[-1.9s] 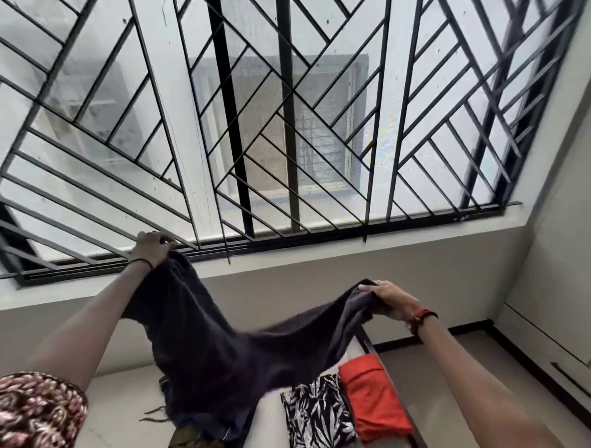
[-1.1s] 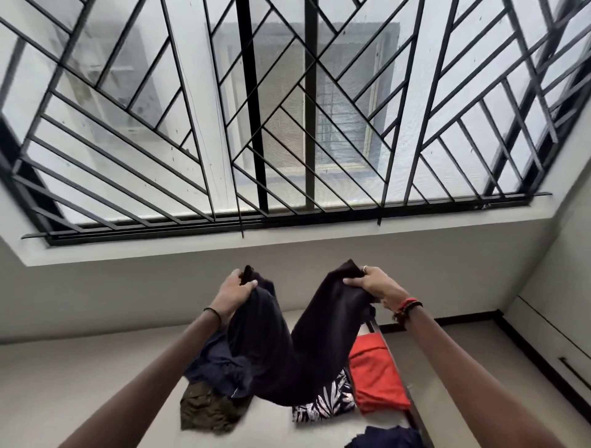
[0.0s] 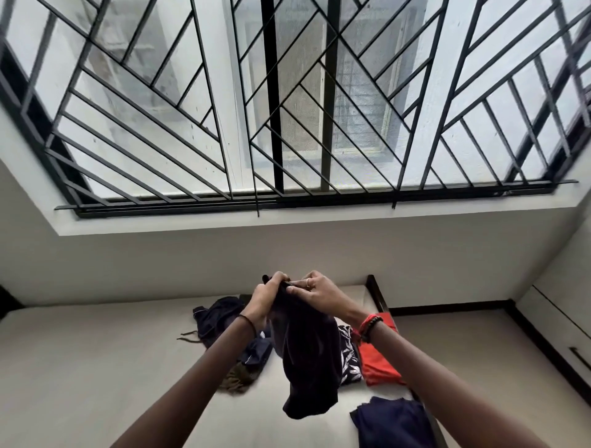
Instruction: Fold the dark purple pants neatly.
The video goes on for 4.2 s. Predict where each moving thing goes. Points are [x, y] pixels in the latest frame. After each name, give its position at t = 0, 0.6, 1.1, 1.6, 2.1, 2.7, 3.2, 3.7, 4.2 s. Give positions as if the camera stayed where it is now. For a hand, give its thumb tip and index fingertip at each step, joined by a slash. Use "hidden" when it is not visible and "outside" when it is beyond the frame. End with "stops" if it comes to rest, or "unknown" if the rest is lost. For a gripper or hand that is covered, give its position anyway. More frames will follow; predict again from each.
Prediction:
dark purple pants: [307, 351] [308, 367] [311, 343] [305, 364] [288, 364] [267, 385] [259, 327] [279, 416] outside
left hand: [286, 277]/[292, 286] [283, 297]/[295, 303] [290, 292]/[295, 300] [269, 286]/[298, 300] [282, 332]/[259, 273] [264, 348]/[254, 331] [243, 313]/[251, 291] outside outside
right hand: [287, 290]/[286, 284] [310, 291]/[307, 300] [307, 265]/[315, 282] [290, 333]/[280, 300] [299, 324]/[285, 305] [285, 353]/[275, 319] [275, 308]/[262, 291] outside outside

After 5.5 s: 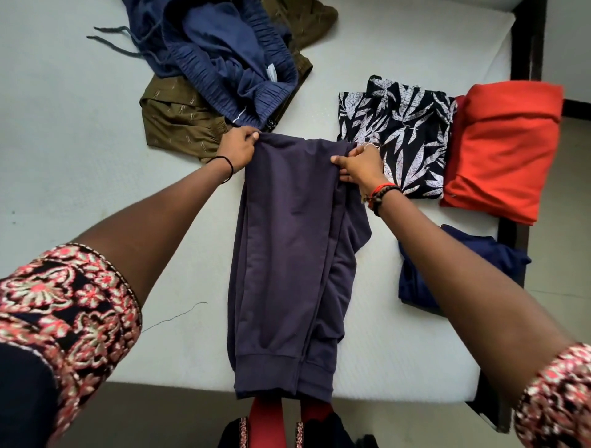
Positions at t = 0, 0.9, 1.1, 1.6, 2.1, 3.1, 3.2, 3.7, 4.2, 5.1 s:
dark purple pants: [291, 263] [293, 258] [294, 252] [298, 234] [293, 263] [295, 240] [296, 223] [295, 251] [296, 269] [295, 268]
left hand: [252, 133]/[256, 133] [280, 166]/[288, 135] [275, 147]/[272, 129] [269, 114]/[281, 101] [274, 269]/[271, 246] [269, 187]/[260, 168] [270, 170]/[266, 148] [243, 246]/[259, 233] [275, 278]/[277, 270] [175, 290]/[181, 296]
right hand: [329, 156]/[350, 156] [326, 169]/[332, 152] [337, 158]/[337, 145] [358, 134]/[357, 122] [332, 272]/[328, 246] [347, 200]/[351, 185] [351, 184]/[354, 168] [360, 261]/[352, 250] [336, 289]/[329, 274] [304, 228]/[314, 210]

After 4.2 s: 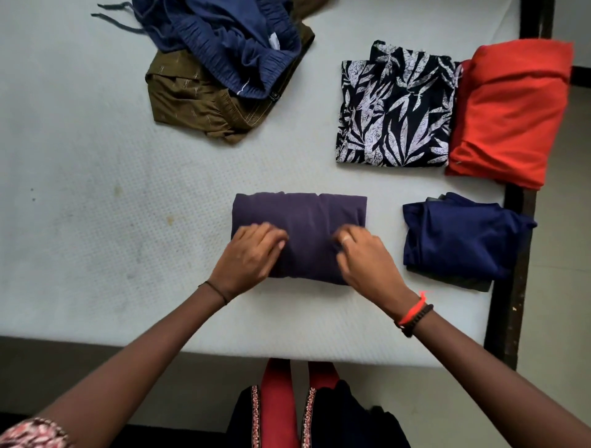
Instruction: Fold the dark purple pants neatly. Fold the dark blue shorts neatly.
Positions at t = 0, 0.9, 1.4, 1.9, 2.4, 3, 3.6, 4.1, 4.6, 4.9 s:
dark purple pants: [303, 236] [301, 238] [301, 238] [316, 231] [406, 110] [410, 98] [423, 91] [424, 72] stops
dark blue shorts with white piping: [223, 37] [223, 37] [223, 37] [223, 37] [223, 37] [223, 37] [223, 37] [223, 37] [213, 11] [213, 11]
left hand: [282, 240]/[284, 234] [187, 258]/[193, 266] [291, 240]/[295, 245] [304, 247]/[300, 250] [388, 101]/[381, 110] [387, 81]/[368, 82] [408, 124]/[403, 82] [298, 100]/[297, 102] [241, 105]/[238, 76] [237, 80]/[238, 82]
right hand: [342, 251]/[335, 239] [310, 196]/[319, 179] [284, 224]/[293, 204] [304, 213]/[305, 199] [430, 85]/[424, 95] [429, 90]/[445, 93] [442, 79]/[450, 45] [347, 96]/[350, 96] [282, 79]/[253, 52] [268, 70]/[266, 70]

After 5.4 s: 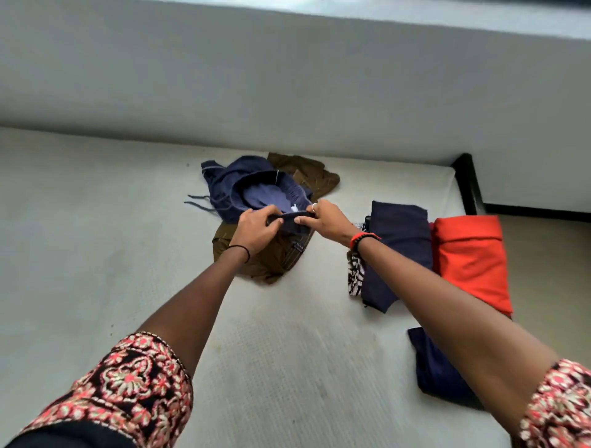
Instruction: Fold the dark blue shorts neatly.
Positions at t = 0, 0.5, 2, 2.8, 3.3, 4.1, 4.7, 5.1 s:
dark blue shorts with white piping: [259, 189] [306, 129] outside outside outside outside outside outside
left hand: [280, 220]/[279, 218] outside unknown
right hand: [296, 220]/[313, 227] outside unknown

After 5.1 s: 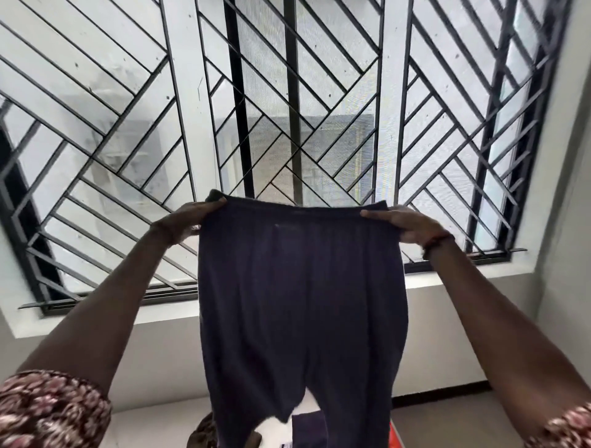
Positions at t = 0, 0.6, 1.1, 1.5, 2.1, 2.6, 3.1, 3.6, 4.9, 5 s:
dark blue shorts with white piping: [303, 314] [309, 328] [328, 339] [318, 341] [319, 337] [307, 349] [298, 362] [277, 330] [246, 414] [241, 405]
left hand: [227, 200]/[231, 209] [270, 229]/[272, 236] [316, 230]/[300, 245] [317, 235]/[311, 247] [294, 235]/[303, 225] [308, 276]/[306, 258] [276, 271]/[269, 269] [269, 270]/[263, 264] [222, 346]/[227, 343] [222, 337]/[222, 337]
right hand: [362, 216]/[359, 220] [319, 229]/[333, 237] [304, 230]/[308, 228] [318, 217]/[322, 233] [306, 236]/[305, 243] [314, 228]/[308, 250] [315, 233]/[308, 254] [313, 268]/[312, 250] [266, 356]/[270, 355] [260, 349]/[266, 346]

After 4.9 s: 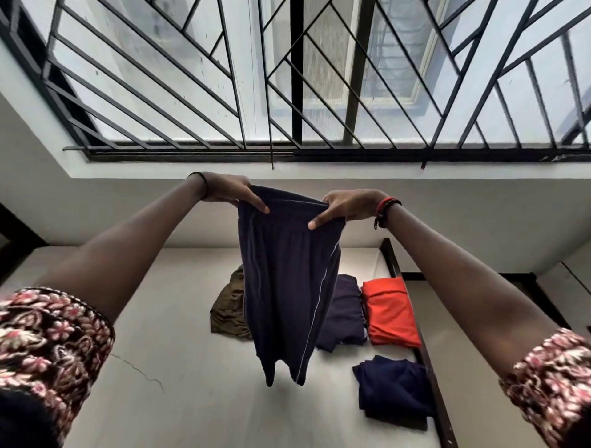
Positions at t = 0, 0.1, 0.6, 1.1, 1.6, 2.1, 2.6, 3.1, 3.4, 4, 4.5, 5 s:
dark blue shorts with white piping: [288, 277] [283, 268] [267, 219] [271, 335] [279, 387] [276, 378] [280, 359] [281, 341] [281, 340] [282, 341] [279, 350] [278, 415]
left hand: [265, 213]/[269, 210] [265, 204]/[264, 203] [244, 196]/[255, 181] outside/[243, 418] outside outside [265, 336]/[264, 331] [271, 302]/[268, 296] [266, 302]/[262, 295] [271, 394]/[273, 368] [258, 391]/[269, 374] outside/[268, 437]
right hand: [312, 229]/[315, 229] [306, 221]/[310, 219] [294, 194]/[291, 181] [285, 401]/[277, 398] outside outside [305, 336]/[303, 331] [304, 300]/[304, 296] [302, 302]/[301, 295] [296, 384]/[291, 365] [301, 388]/[294, 378] outside/[290, 438]

